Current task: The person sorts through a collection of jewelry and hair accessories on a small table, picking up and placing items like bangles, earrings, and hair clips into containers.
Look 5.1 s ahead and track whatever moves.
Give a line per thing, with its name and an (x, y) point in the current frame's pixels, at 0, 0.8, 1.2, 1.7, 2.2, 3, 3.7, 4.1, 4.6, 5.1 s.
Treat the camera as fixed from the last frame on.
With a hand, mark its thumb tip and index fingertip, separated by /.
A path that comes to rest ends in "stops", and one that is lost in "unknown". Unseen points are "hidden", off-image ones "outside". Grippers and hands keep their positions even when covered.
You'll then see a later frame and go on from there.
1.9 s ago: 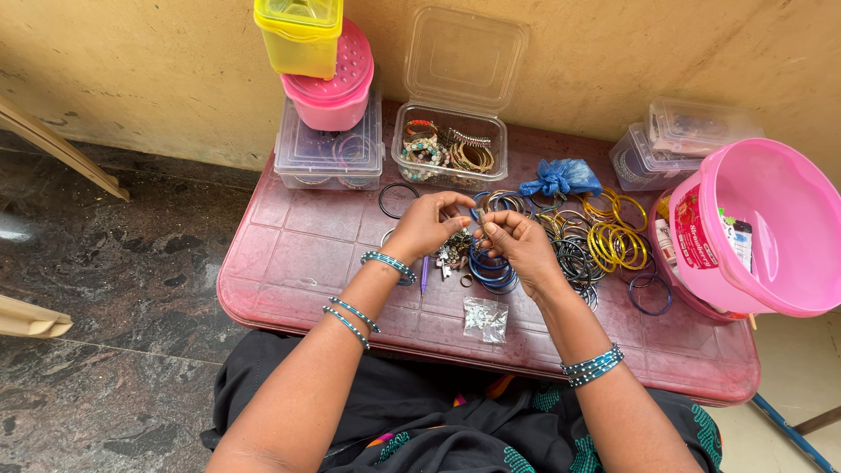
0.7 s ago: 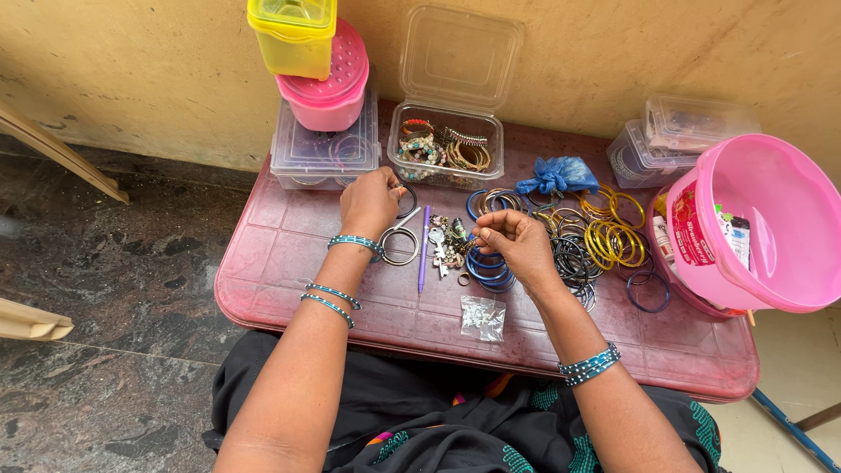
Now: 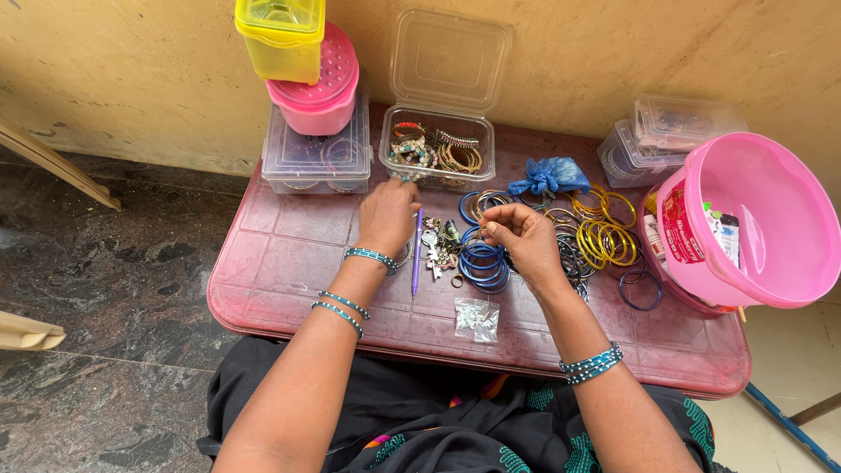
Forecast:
thin gold chain: (480, 235) (460, 218) (453, 201) (443, 192) (473, 201) (481, 209) (505, 216) (525, 214) (534, 211) (530, 203)
left hand: (418, 206)/(414, 201) (442, 193)/(444, 196) (426, 170)/(428, 176) (402, 145)/(408, 150) (440, 192)/(441, 190) (454, 191)/(457, 201) (489, 257)/(501, 255) (476, 262)/(479, 258) (466, 251)/(475, 250) (458, 217)/(466, 221)
right hand: (488, 223)/(486, 215) (481, 225)/(472, 211) (485, 221)/(479, 207) (472, 235)/(469, 229) (516, 206)/(513, 202) (498, 218)/(499, 212) (531, 201)/(531, 195) (582, 184)/(584, 180) (614, 177)/(615, 173) (612, 179)/(613, 175)

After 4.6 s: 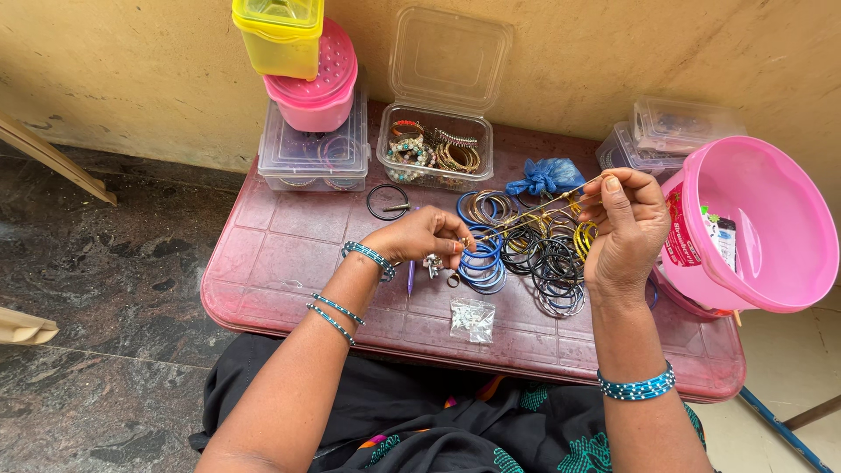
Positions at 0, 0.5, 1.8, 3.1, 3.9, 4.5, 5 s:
thin gold chain: (531, 213) (527, 205) (519, 235) (532, 209) (514, 230) (491, 221) (482, 238)
left hand: (462, 251)/(471, 250) (455, 217)/(463, 222) (491, 279)/(502, 268) (456, 209)/(458, 221) (505, 267)/(525, 209) (481, 215)/(492, 170) (487, 229)/(502, 187)
right hand: (610, 180)/(611, 176) (607, 182)/(608, 178) (565, 203)/(561, 195) (607, 192)/(605, 185) (537, 212)/(532, 207) (525, 211)/(519, 211) (498, 222)/(466, 224)

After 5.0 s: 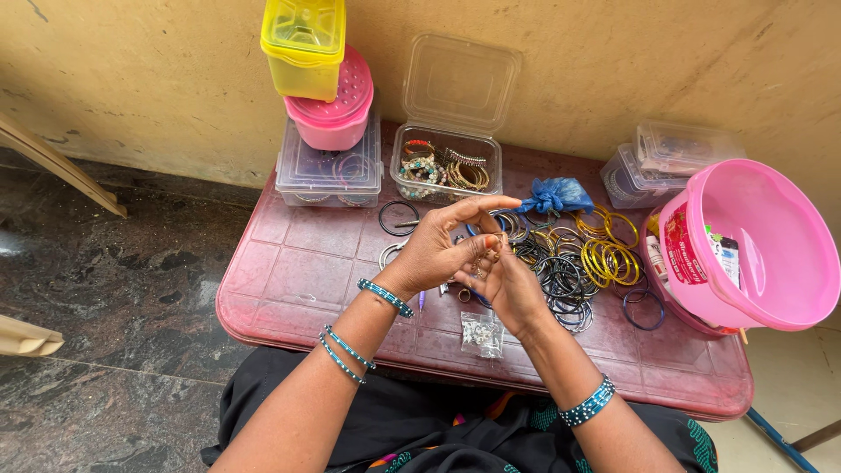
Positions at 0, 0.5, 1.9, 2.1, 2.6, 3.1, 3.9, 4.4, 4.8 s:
thin gold chain: (491, 254) (472, 276) hidden hidden (442, 180) hidden hidden hidden hidden
left hand: (499, 245)/(514, 205) (498, 251)/(517, 208) (427, 187)/(431, 171) (391, 180)/(388, 166) (395, 180)/(392, 167) (406, 181)/(403, 170) (426, 195)/(434, 192) (460, 215)/(465, 205) (485, 234)/(477, 227)
right hand: (506, 237)/(475, 239) (493, 251)/(452, 262) (437, 324)/(442, 337) (466, 325)/(463, 318) (448, 174)/(438, 170) (494, 206)/(493, 195) (460, 271)/(457, 261) (498, 235)/(495, 231) (489, 241)/(486, 235)

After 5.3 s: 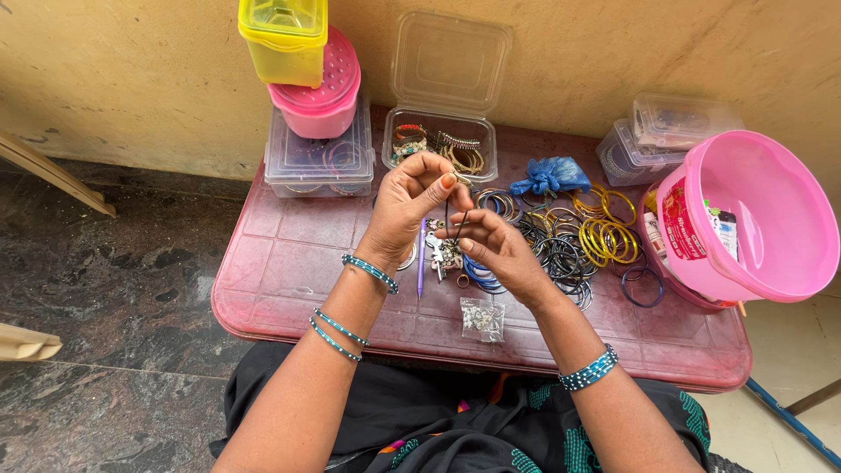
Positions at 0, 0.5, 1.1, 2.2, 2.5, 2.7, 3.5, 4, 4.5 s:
thin black beaded chain: (455, 214) (410, 200) (410, 197) (422, 186) (440, 188) (459, 190) (518, 221) (491, 239) (490, 240)
left hand: (451, 178)/(452, 177) (368, 139)/(375, 137) (349, 131)/(356, 127) (336, 133)/(337, 130) (348, 139)/(347, 136) (374, 161)/(372, 160) (410, 200)/(405, 189) (493, 233)/(504, 221) (487, 240)/(487, 235)
right hand: (460, 242)/(453, 226) (466, 238)/(437, 246) (453, 251)/(432, 252) (509, 219)/(503, 224) (528, 209)/(521, 215) (546, 200)/(539, 210) (532, 209)/(525, 215) (497, 232)/(495, 237) (492, 236)/(494, 242)

